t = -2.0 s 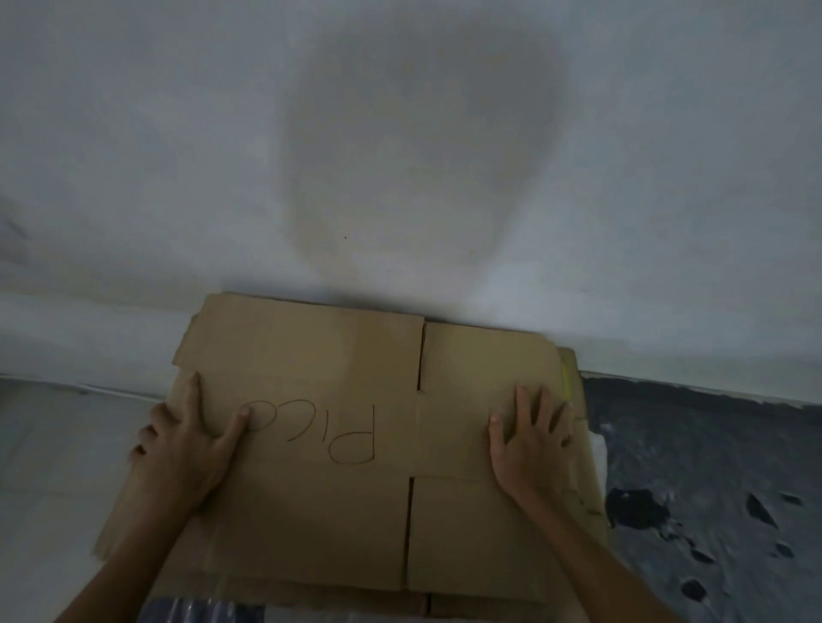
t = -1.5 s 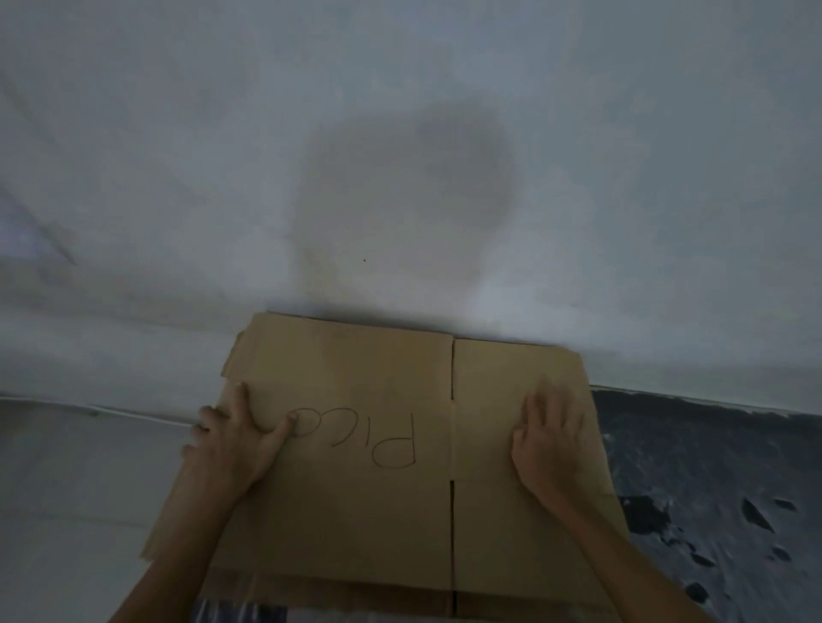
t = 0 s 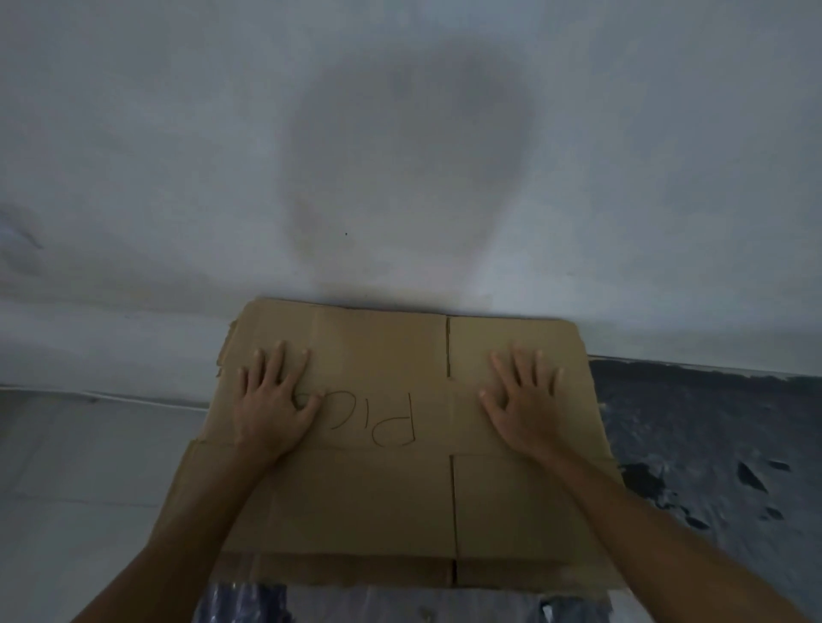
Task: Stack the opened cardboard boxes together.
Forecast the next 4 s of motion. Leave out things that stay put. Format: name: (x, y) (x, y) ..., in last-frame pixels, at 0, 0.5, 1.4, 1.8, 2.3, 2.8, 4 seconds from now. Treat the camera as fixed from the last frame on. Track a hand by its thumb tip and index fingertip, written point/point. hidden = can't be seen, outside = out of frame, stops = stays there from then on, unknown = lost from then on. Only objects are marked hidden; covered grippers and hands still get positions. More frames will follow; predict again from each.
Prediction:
stack of flattened cardboard boxes: (398, 439) (398, 439) (398, 439) (401, 445) (400, 455) (382, 456) (392, 504)
left hand: (321, 390)/(304, 356) (319, 390)/(291, 380) (315, 480)/(262, 446) (372, 552)/(382, 549) (432, 564)/(452, 541) (424, 580)/(435, 556) outside
right hand: (479, 390)/(490, 353) (467, 412)/(487, 379) (542, 419)/(604, 393) (618, 513)/(599, 511) (584, 533)/(566, 541) (598, 488)/(569, 496) outside

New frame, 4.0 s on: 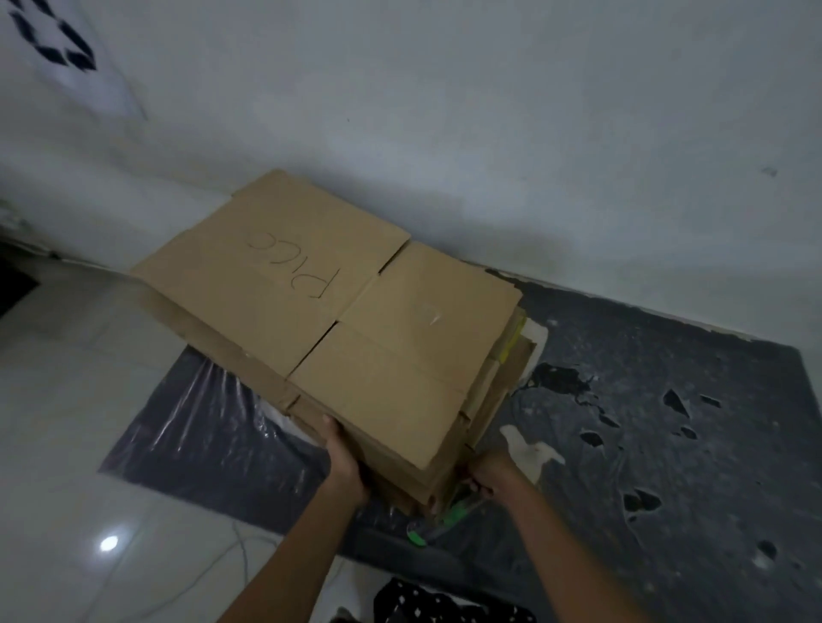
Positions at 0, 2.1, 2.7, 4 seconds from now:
stack of flattened cardboard boxes: (344, 328) (279, 374) (278, 374) (242, 375)
left hand: (325, 409)/(352, 434) (112, 362)/(173, 364) (143, 362)/(180, 371) (94, 349)/(133, 361)
right hand: (468, 464)/(472, 476) (376, 315)/(370, 345) (341, 309)/(355, 333) (284, 324)/(304, 347)

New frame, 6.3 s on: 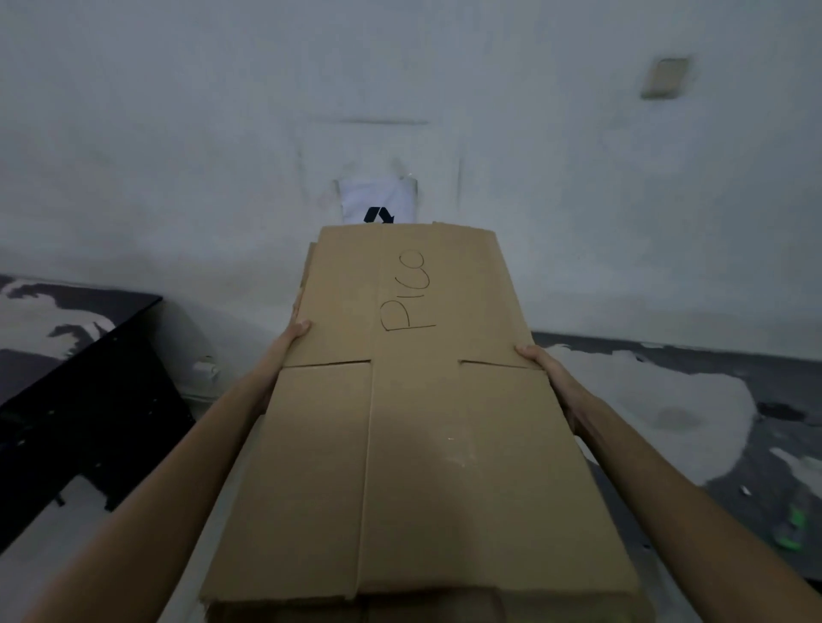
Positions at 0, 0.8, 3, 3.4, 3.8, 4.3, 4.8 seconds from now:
stack of flattened cardboard boxes: (414, 385) (356, 365) (356, 481) (359, 504) (359, 514) (356, 515) (362, 505)
left hand: (313, 324)/(326, 329) (266, 302)/(279, 314) (316, 448)/(323, 453) (322, 471)/(328, 474) (326, 480)/(333, 488) (327, 489)/(332, 500) (329, 482)/(333, 491)
right hand: (512, 348)/(493, 368) (449, 326)/(438, 347) (400, 468)/(393, 478) (400, 489)/(394, 498) (398, 505)/(392, 512) (391, 506)/(394, 511) (396, 495)/(403, 496)

